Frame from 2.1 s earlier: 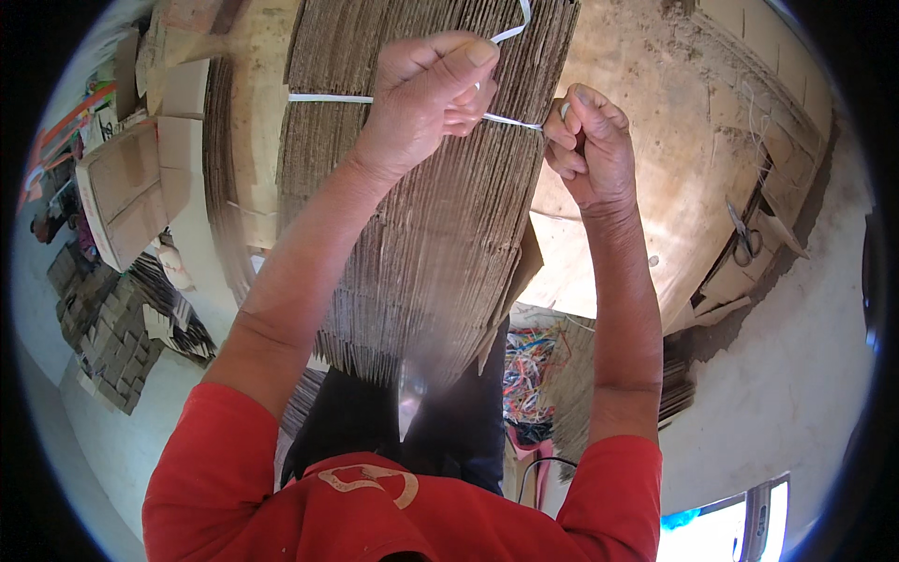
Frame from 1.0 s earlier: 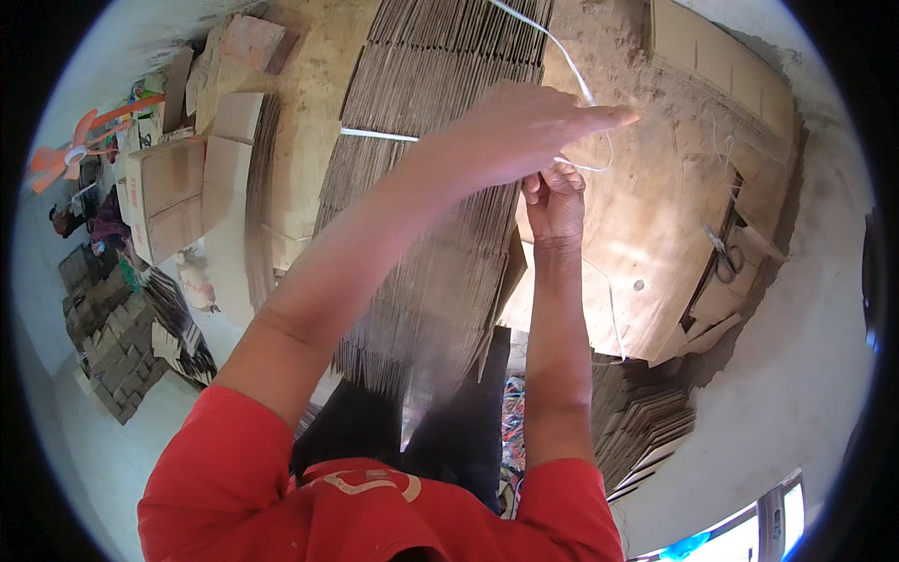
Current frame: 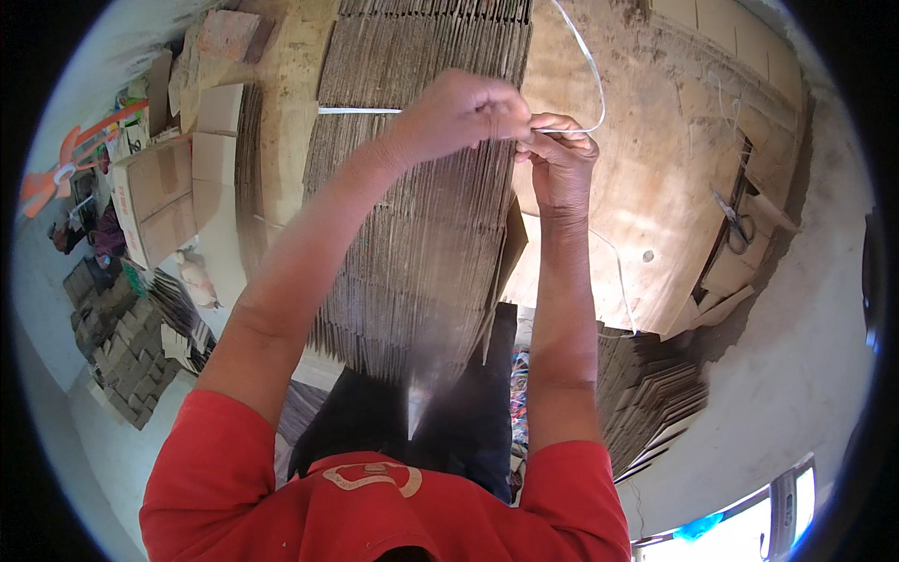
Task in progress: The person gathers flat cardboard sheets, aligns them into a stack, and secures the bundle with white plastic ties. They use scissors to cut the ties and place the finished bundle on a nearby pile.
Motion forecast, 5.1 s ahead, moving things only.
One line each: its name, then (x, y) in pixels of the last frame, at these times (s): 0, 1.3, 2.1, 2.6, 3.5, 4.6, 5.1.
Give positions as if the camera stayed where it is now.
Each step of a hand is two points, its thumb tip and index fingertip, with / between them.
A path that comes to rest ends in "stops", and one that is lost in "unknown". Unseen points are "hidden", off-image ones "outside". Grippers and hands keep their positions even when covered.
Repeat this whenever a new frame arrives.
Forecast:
white plastic tie: (621, 278) (621, 278) (621, 278) (311, 222) (356, 295) (470, 313) (541, 237)
left hand: (518, 126)/(526, 119) (483, 118)/(484, 94) (328, 270)/(343, 272) (319, 217)/(320, 225) (308, 322)/(309, 312) (472, 320)/(473, 315) (457, 316)/(465, 310)
right hand: (527, 129)/(532, 115) (571, 123)/(557, 131) (343, 307)/(344, 285) (339, 300)/(336, 286) (332, 294)/(331, 294) (485, 315)/(487, 292) (553, 253)/(558, 254)

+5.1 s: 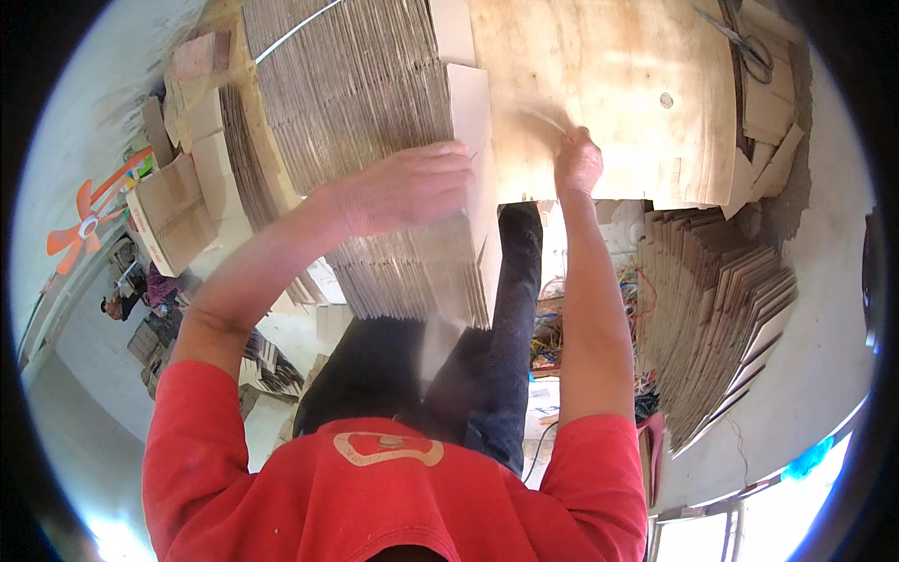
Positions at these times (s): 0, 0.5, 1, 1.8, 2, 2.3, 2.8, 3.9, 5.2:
white plastic tie: (541, 119) (499, 153) (366, 193) (455, 170) (467, 176) (444, 175) (454, 177) (440, 187) (442, 175)
left hand: (445, 202)/(453, 192) (458, 198)/(465, 188) (460, 204)/(478, 191) (446, 173)/(443, 181) (458, 183)/(451, 192) (405, 189)/(399, 186) (410, 154)/(409, 185) (399, 154)/(392, 183) (527, 128)/(543, 95)
right hand: (565, 138)/(572, 138) (542, 184)/(542, 193) (494, 179)/(481, 169) (456, 197)/(454, 173) (471, 203)/(463, 197) (504, 179)/(502, 180) (492, 145)/(489, 164) (483, 153)/(486, 182) (479, 162)/(480, 153)

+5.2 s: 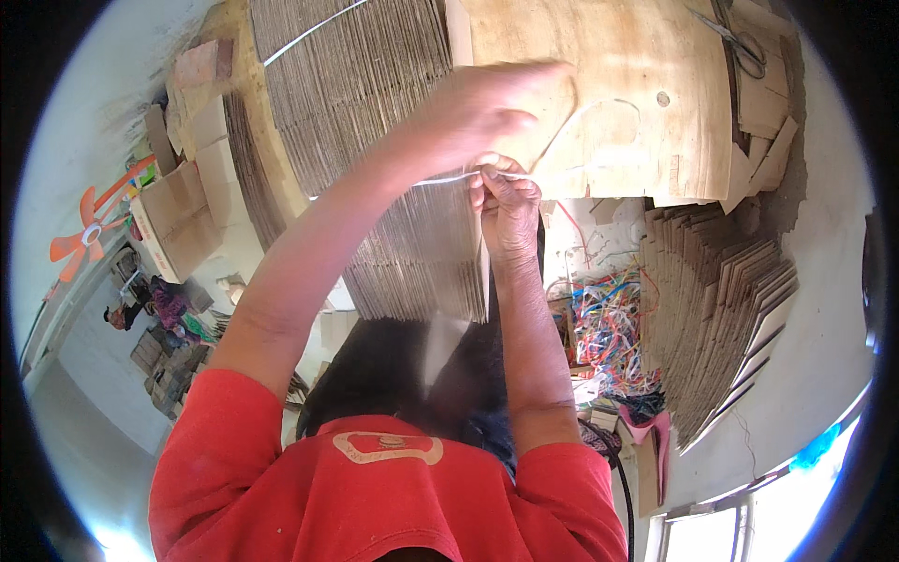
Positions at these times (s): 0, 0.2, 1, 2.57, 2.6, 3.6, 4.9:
dark-handled metal scissors: (739, 45) (739, 45) (739, 45) (739, 45) (723, 27) (647, 243) (506, 226)
white plastic tie: (447, 178) (471, 176) (478, 169) (414, 158) (413, 137) (346, 193) (389, 188)
left hand: (532, 130)/(546, 97) (459, 176)/(473, 146) (461, 164)/(472, 153) (528, 165)/(522, 177) (540, 137)/(537, 149) (497, 166)/(489, 160) (581, 87)/(572, 97)
right hand: (486, 164)/(486, 156) (488, 169)/(485, 159) (478, 172)/(484, 163) (740, 51)/(736, 30) (742, 52)/(738, 29) (635, 246)/(624, 226) (480, 224)/(491, 211)

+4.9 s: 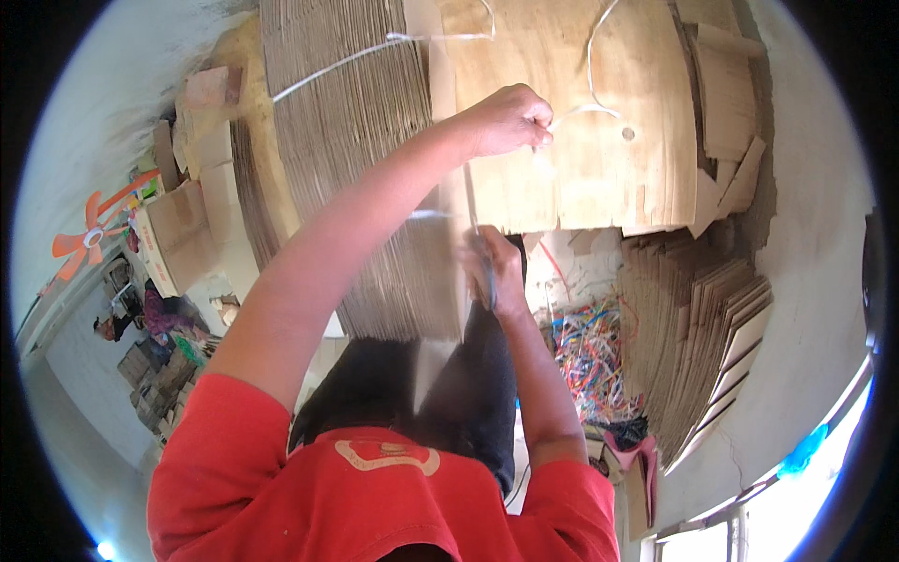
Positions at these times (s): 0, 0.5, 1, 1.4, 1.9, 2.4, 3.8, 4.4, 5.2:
dark-handled metal scissors: (479, 253) (506, 215) (482, 119) (456, 89) (471, 85) (569, 121) (560, 121) stops
white plastic tie: (358, 55) (345, 62) (402, 39) (404, 38) (342, 50) stops
white plastic tie offcuts: (569, 115) (500, 87) outside outside outside (580, 107) (432, 423) (434, 360) (477, 388)
red plastic strap: (553, 263) (553, 263) (553, 263) (553, 263) (553, 263) (553, 263) (553, 263) (557, 267) (593, 362)
left hand: (545, 129)/(536, 138) (434, 41)/(438, 40) outside outside outside (586, 141)/(578, 153) (420, 484)/(418, 481) (416, 404)/(413, 407) (458, 404)/(454, 406)
right hand: (456, 251)/(467, 240) (488, 222)/(494, 208) (457, 123)/(477, 109) (422, 86)/(449, 84) (444, 83)/(472, 75) (582, 163)/(609, 130) (487, 363)/(483, 359) (550, 275)/(555, 270) (589, 362)/(590, 358)

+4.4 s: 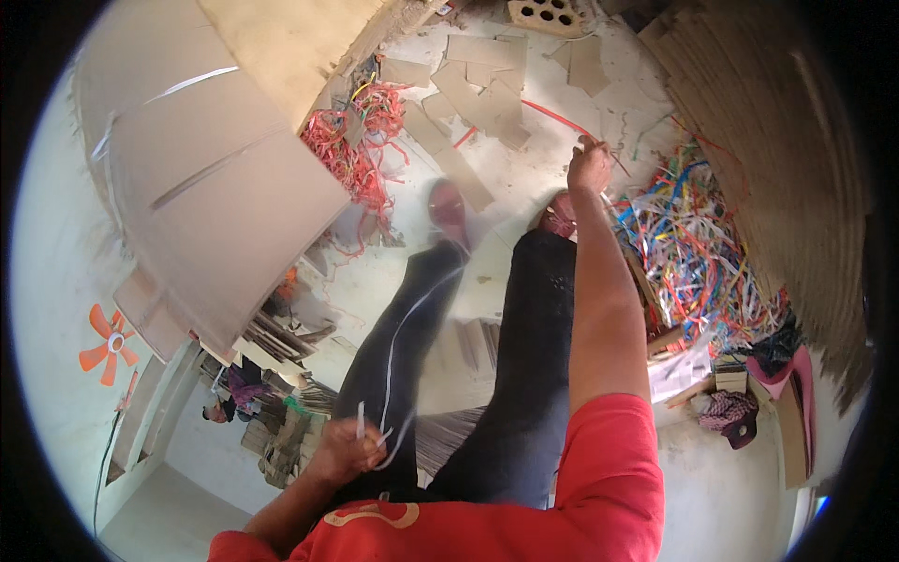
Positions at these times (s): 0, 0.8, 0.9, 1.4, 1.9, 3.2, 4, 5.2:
white plastic tie offcuts: (393, 358) (415, 412) (418, 453) hidden hidden hidden hidden hidden
red plastic strap: (579, 131) (705, 261) (745, 337) hidden hidden hidden hidden hidden
left hand: (370, 441)/(375, 444) (377, 453)/(380, 453) (391, 486)/(397, 479) unknown
right hand: (577, 151)/(581, 139) (698, 264)/(696, 253) (731, 333)/(731, 321) unknown

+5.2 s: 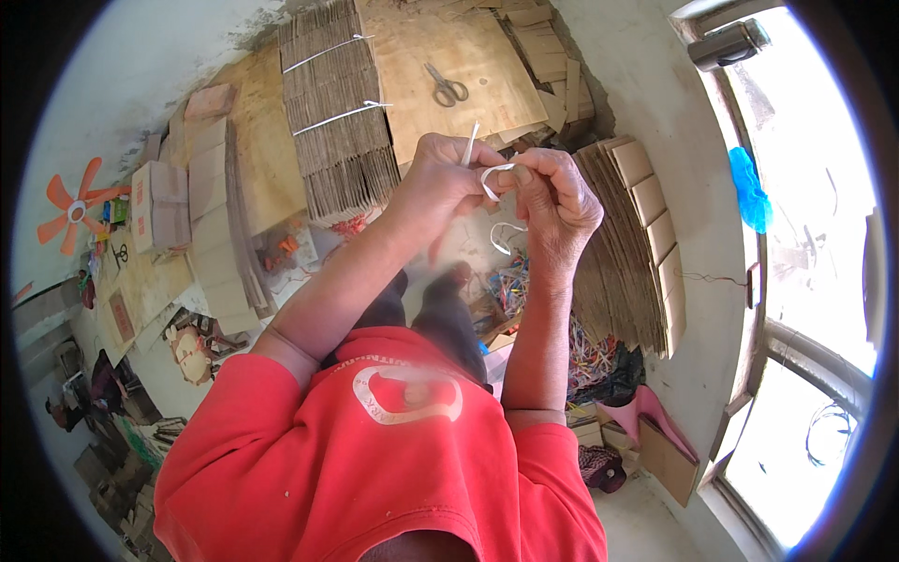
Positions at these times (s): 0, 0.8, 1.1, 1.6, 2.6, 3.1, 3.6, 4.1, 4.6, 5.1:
white plastic tie offcuts: (489, 176) (486, 170) (484, 173) (492, 173) (470, 189) (474, 199) (441, 208) (437, 233) (366, 198) (392, 222)
red plastic strap: (438, 242) (422, 251) (446, 247) (456, 254) (407, 258) (405, 261) (380, 260) (391, 258) (473, 239) (522, 212)
left hand: (513, 174)/(508, 175) (496, 185)/(488, 191) (496, 180)/(492, 186) (481, 164)/(487, 172) (459, 192)/(472, 191) (467, 195)/(474, 196) (428, 204)/(433, 201) (430, 216)/(419, 223) (339, 139)/(364, 152) (422, 218)/(425, 232)
right hand: (514, 175)/(519, 167) (527, 179)/(522, 186) (535, 183)/(530, 193) (501, 178)/(501, 210) (483, 190)/(507, 212) (525, 192)/(522, 220) (537, 187)/(538, 224) (524, 191)/(525, 219) (599, 204)/(592, 219) (588, 213)/(581, 216)

